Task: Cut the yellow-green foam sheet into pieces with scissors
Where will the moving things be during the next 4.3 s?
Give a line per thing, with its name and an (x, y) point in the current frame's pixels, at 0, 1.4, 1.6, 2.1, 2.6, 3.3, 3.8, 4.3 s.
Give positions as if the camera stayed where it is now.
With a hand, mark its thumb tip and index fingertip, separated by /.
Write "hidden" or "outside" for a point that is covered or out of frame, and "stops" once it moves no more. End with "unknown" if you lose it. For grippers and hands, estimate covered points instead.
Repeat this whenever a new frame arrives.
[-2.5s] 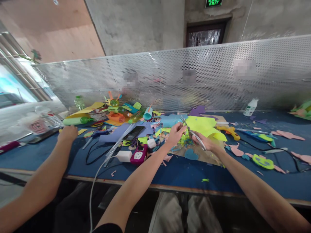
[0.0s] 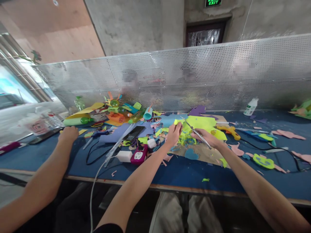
metal scissors: hidden (193, 133) (193, 133) (192, 131) (197, 130) (201, 126) (205, 125) (204, 124)
left hand: (181, 122)/(180, 132) (185, 126)/(181, 134) (186, 126)/(179, 134) (188, 127)/(180, 134) (187, 125)/(184, 133) (191, 136)/(184, 139) (188, 127)/(189, 127) (193, 132)/(191, 125)

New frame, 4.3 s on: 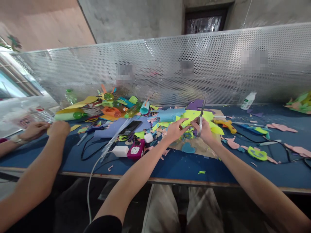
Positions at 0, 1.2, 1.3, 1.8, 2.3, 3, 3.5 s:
metal scissors: (201, 118) (201, 121) (199, 121) (217, 116) (219, 121) (217, 123) (215, 109)
left hand: (190, 127)/(188, 119) (189, 127)/(189, 122) (188, 125)/(188, 122) (188, 125)/(187, 124) (187, 126)/(186, 126) (187, 126)/(187, 127) (191, 127)/(190, 126)
right hand: (191, 122)/(194, 122) (191, 123)/(194, 122) (191, 124)/(194, 122) (210, 113)/(205, 122) (215, 128)/(215, 125) (213, 129)/(215, 125) (217, 117)/(219, 118)

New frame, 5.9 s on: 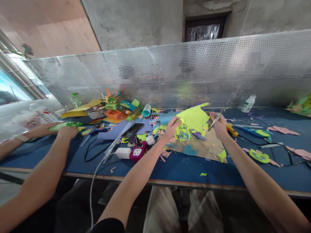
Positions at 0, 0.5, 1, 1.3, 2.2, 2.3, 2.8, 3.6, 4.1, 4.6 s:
metal scissors: hidden (210, 121) (218, 115) (210, 119) (198, 125) (201, 124) (198, 126) stops
large yellow-green foam sheet: (193, 118) (191, 124) (197, 121) (192, 122) (183, 118) (182, 116) (189, 119) stops
left hand: (181, 120)/(180, 124) (180, 119)/(180, 120) (192, 127)/(193, 127) (194, 128)/(194, 127) (180, 117)/(179, 117) (177, 116)/(176, 116) (188, 122)/(187, 121) (183, 119)/(183, 119) (182, 119)/(182, 118) (186, 121)/(185, 120)

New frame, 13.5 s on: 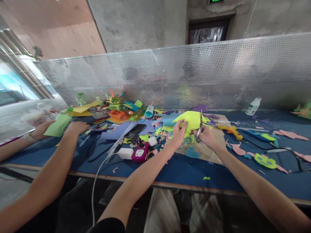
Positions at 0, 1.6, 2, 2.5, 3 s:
metal scissors: (200, 126) (204, 124) (217, 123) (208, 125) hidden
large yellow-green foam sheet: (191, 120) (190, 121) (198, 122) (185, 120) (187, 118)
left hand: (186, 122)/(186, 122) (186, 122)/(186, 121) (200, 134)/(201, 133) (186, 121)/(186, 122) (178, 117)/(176, 120)
right hand: (194, 133)/(192, 133) (195, 127)/(198, 127) (205, 121)/(206, 122) (198, 124)/(197, 126) unknown

